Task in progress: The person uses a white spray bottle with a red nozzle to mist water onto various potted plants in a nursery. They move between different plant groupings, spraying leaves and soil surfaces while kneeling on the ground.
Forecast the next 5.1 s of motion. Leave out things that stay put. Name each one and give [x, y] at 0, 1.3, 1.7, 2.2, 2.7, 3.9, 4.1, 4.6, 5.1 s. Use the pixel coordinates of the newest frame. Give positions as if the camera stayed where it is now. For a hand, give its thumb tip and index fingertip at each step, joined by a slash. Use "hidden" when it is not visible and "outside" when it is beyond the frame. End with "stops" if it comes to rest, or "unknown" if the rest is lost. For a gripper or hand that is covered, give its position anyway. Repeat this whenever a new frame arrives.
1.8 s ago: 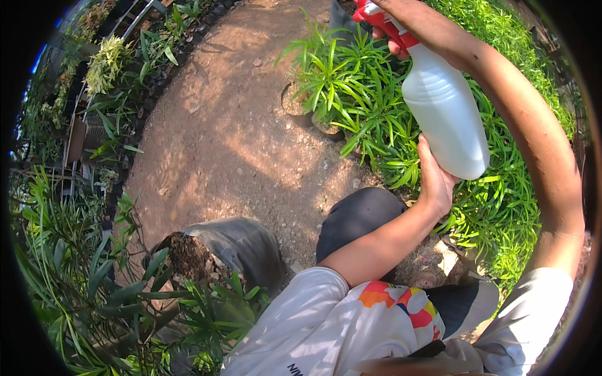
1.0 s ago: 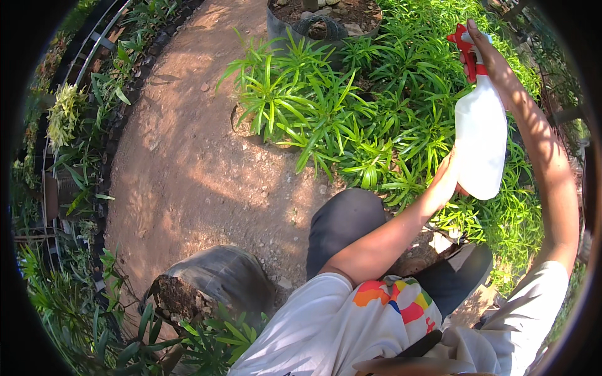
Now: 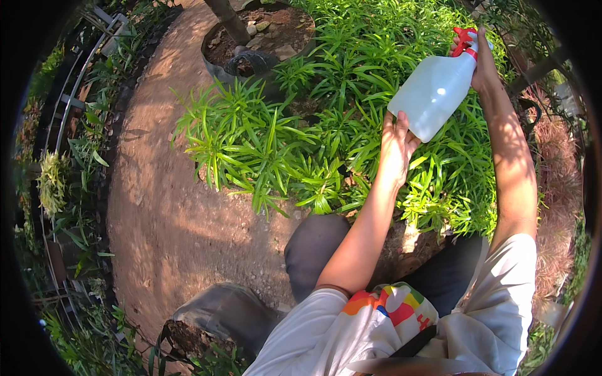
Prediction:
white spray bottle with red nozzle: [437, 86] [492, 152] [517, 183] [524, 185] [472, 74] [462, 75] [454, 69] [442, 58] [419, 49]
left hand: [401, 112]/[402, 102] [458, 150]/[441, 144] [501, 161]/[475, 148] [495, 133]/[494, 135] [453, 88]/[471, 91] [444, 93]/[461, 95] [437, 85]/[453, 84] [432, 83]/[448, 82] [412, 83]/[424, 78]
right hand: [479, 29]/[461, 35] [544, 129]/[526, 119] [562, 195]/[551, 169] [569, 231]/[568, 184] [462, 11]/[456, 19] [450, 14]/[451, 27] [427, 7]/[429, 19] [414, 0]/[413, 10] outside/[381, 8]

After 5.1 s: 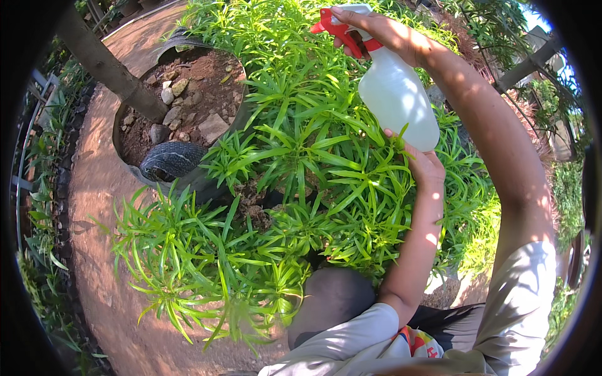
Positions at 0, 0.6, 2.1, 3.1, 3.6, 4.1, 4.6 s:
white spray bottle with red nozzle: [392, 88] [429, 108] [479, 202] [466, 190] [425, 167] [428, 169] [467, 150]
left hand: [384, 136]/[392, 117] [427, 152]/[433, 142] [468, 225]/[477, 222] [451, 219]/[457, 208] [438, 194]/[454, 174] [442, 192]/[458, 181] [447, 185]/[454, 173]
right hand: [334, 14]/[337, 36] [376, 47]/[373, 59] [471, 135]/[466, 154] [442, 143]/[428, 153] [332, 141]/[367, 150] [337, 140]/[378, 148] [459, 89]/[440, 88]

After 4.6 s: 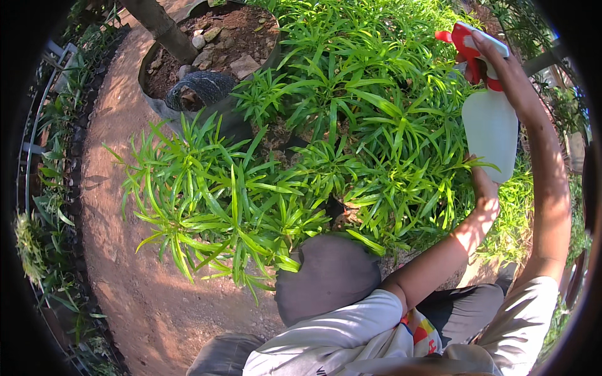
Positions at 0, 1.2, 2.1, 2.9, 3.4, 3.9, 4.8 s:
white spray bottle with red nozzle: [489, 115] [536, 204] [232, 46] [276, 39] [293, 52] [356, 47] [404, 60]
left hand: [469, 152]/[475, 143] [549, 188]/[523, 151] outside outside outside [432, 16]/[399, 24] [470, 52]/[442, 46]
right hand: [480, 45]/[464, 50] [517, 245]/[545, 196] [290, 63]/[248, 71] [301, 74]/[279, 64] [309, 94]/[285, 80] [348, 89]/[327, 70] [387, 100]/[377, 77]

